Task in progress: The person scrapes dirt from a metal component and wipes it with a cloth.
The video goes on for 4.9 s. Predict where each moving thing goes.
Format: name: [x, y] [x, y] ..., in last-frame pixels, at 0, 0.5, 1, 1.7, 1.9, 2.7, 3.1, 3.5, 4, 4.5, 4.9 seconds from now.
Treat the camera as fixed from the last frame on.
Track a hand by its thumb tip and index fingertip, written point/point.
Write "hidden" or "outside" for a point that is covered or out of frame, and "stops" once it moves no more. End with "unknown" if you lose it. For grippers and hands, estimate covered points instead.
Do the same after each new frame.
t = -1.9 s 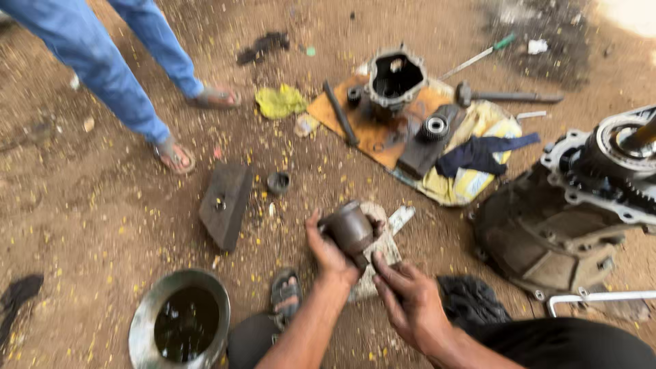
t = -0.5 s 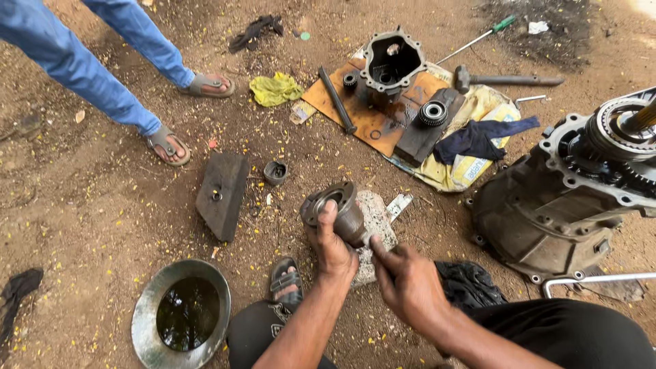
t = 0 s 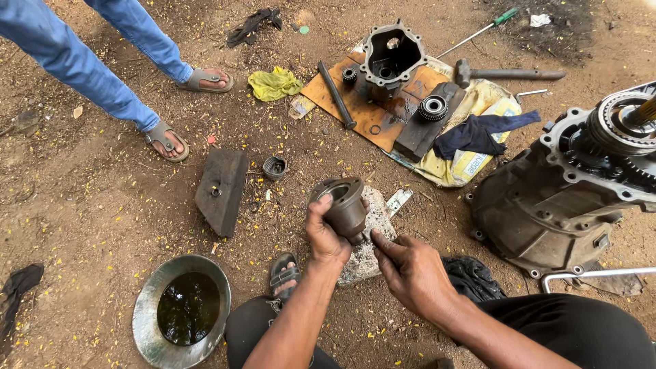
bell-shaped metal housing: [344, 209] [343, 209] [342, 211] [339, 211] [342, 210] [345, 218] [344, 212] [348, 211] [349, 218] [361, 221] [357, 216]
flat metal scraper blade: [370, 238] [376, 231] [368, 233] [366, 232] [368, 228] [369, 233] [369, 230] [373, 219] [383, 231] [392, 243] [386, 242]
left hand: [328, 201]/[336, 180] [305, 189]/[347, 179] [293, 189]/[351, 177] [292, 195]/[345, 184] [295, 195]/[351, 181] [302, 196]/[351, 182] [301, 197]/[345, 190] [305, 199]/[347, 188] [309, 197]/[350, 189] [314, 194]/[370, 186] [316, 201]/[353, 196]
right hand: [379, 256]/[374, 233] [383, 251]/[380, 226] [374, 256]/[371, 229] [374, 260]/[370, 234] [375, 255]/[372, 227] [376, 254]/[372, 227] [375, 257]/[372, 230] [380, 252]/[374, 226] [383, 246]/[377, 220] [366, 259]/[371, 242] [374, 254]/[394, 228]

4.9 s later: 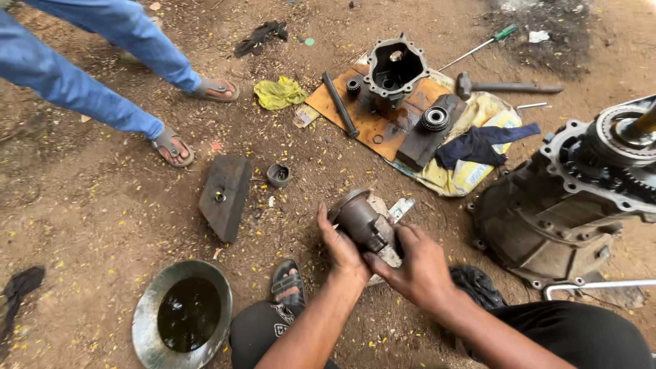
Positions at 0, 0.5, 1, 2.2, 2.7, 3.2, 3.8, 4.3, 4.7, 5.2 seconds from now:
bell-shaped metal housing: [359, 219] [347, 215] [343, 216] [350, 216] [350, 214] [346, 212] [344, 216] [345, 218] [347, 208] [347, 212]
flat metal scraper blade: [387, 246] [370, 237] [367, 240] [367, 230] [368, 226] [370, 225] [368, 234] [370, 239] [371, 226] [367, 234]
left hand: [318, 204]/[355, 200] [310, 197]/[345, 195] [306, 201]/[342, 189] [318, 206]/[350, 205] [317, 208]/[352, 205] [310, 206]/[346, 198] [305, 203]/[347, 189] [306, 202]/[345, 194] [305, 198]/[348, 188] [308, 195]/[349, 185]
right hand: [375, 257]/[395, 232] [378, 258]/[372, 234] [375, 262]/[368, 237] [377, 263]/[370, 236] [379, 264]/[371, 240] [382, 267]/[373, 243] [376, 258]/[373, 232] [378, 260]/[373, 238] [377, 252]/[373, 227] [376, 255]/[369, 230]

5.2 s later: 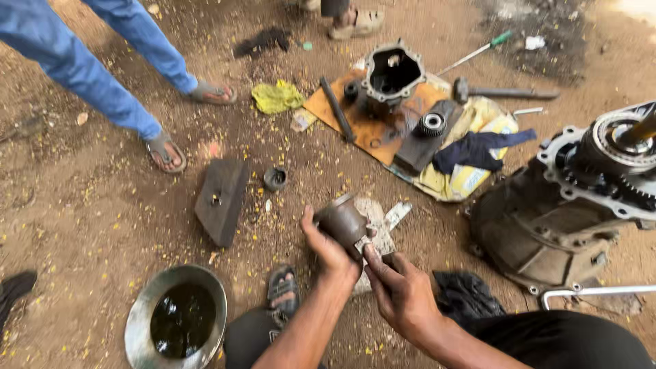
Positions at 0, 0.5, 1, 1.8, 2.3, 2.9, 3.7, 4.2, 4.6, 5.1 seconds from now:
bell-shaped metal housing: [343, 223] [344, 226] [345, 225] [344, 231] [344, 235] [342, 231] [349, 238] [306, 213] [298, 213] [304, 214]
flat metal scraper blade: [364, 246] [362, 241] [361, 243] [369, 248] [368, 251] [369, 250] [372, 249] [412, 281] [379, 273] [372, 261]
black cloth: [465, 294] [465, 294] [465, 294] [465, 294] [465, 294] [465, 294] [465, 294] [465, 294] [465, 294] [441, 288]
left hand: [305, 206]/[346, 196] [309, 208]/[349, 202] [311, 209]/[344, 201] [303, 215]/[339, 209] [308, 217]/[340, 211] [303, 225]/[334, 214] [307, 229]/[338, 221] [269, 200]/[303, 194] [255, 198]/[294, 193] [266, 194]/[300, 194]
right hand: [373, 267]/[366, 241] [373, 266]/[366, 240] [374, 269]/[366, 238] [377, 270]/[373, 246] [377, 272]/[373, 247] [375, 278]/[371, 254] [378, 271]/[374, 248] [402, 257]/[403, 255] [378, 253]/[383, 250] [465, 306]/[482, 305]

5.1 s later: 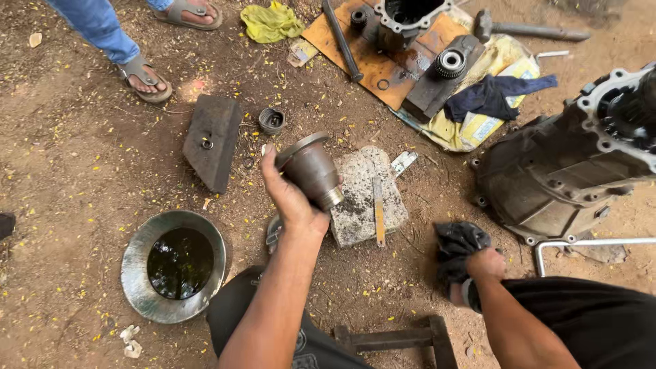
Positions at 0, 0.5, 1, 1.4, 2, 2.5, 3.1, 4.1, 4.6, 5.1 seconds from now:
bell-shaped metal housing: [312, 171] [322, 157] [323, 166] [330, 167] [353, 187] [424, 201] [408, 217] [397, 192] [430, 227] [381, 166]
black cloth: [459, 249] [575, 248] outside outside outside outside outside [444, 307] [573, 334] [585, 207]
left hand: [265, 147]/[306, 146] [277, 131]/[312, 130] [285, 147]/[310, 143] [292, 140]/[323, 139] [324, 169]/[322, 160] [421, 199]/[398, 175] [406, 221]/[409, 190] [400, 230]/[401, 152] [439, 248]/[426, 168] [366, 169]/[374, 142]
right hand: [467, 256]/[484, 255] [598, 182]/[587, 176] [549, 260]/[532, 252] [467, 280]/[450, 276] [461, 264]/[462, 255] [421, 231]/[424, 208] [394, 226]/[397, 192] [421, 223]/[409, 207] [449, 167]/[436, 163] [488, 177]/[484, 167]

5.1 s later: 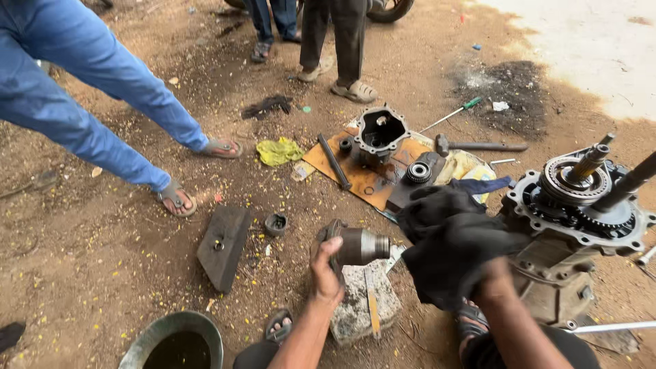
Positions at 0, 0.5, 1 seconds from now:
bell-shaped metal housing: [352, 247] [360, 268] [376, 316]
black cloth: [451, 244] [398, 285] [410, 312]
left hand: [339, 247]/[347, 230] [355, 264]/[358, 243] [390, 335]/[368, 272]
right hand: [448, 261]/[444, 253] [389, 269]/[386, 265] [399, 288]/[387, 291]

